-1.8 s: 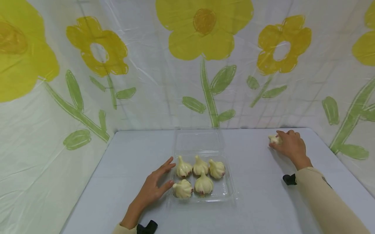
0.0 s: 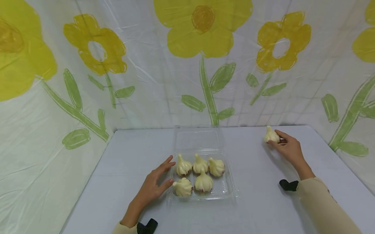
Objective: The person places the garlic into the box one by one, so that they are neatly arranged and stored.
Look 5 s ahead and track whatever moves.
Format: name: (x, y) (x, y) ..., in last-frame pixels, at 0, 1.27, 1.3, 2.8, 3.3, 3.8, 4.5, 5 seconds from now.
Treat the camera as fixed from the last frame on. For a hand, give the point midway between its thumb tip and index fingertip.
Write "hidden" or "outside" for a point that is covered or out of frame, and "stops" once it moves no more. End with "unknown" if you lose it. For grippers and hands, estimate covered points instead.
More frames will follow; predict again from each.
white garlic bulb: (271, 136) (255, 140) (254, 140) (225, 171) (222, 179) (221, 182) stops
right hand: (271, 136) (254, 140) (253, 141) (226, 172) (223, 179) (220, 181) (220, 181) (228, 149)

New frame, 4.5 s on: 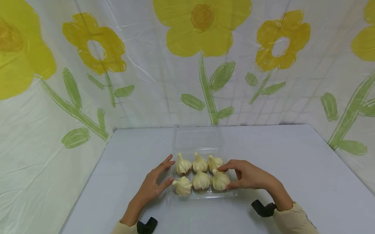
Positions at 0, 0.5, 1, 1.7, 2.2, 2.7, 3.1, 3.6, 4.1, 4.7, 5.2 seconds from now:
clear plastic box with hinged lid: (200, 165) (200, 165) (200, 165) (200, 165) (200, 163) (200, 160) (200, 160) (201, 165) (202, 171) stops
left hand: (172, 171) (172, 171) (172, 171) (171, 171) (172, 171) (172, 171) (172, 171) (172, 171) (169, 168) (163, 168) (168, 180)
right hand: (220, 180) (227, 148) (225, 138) (218, 136) (218, 132) (220, 131) (223, 137) (229, 151) (233, 162) (234, 168) (230, 175)

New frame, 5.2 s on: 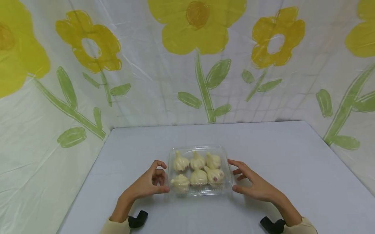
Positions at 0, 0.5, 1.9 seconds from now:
left hand: (165, 178) (166, 178) (168, 191)
right hand: (227, 172) (227, 177) (230, 188)

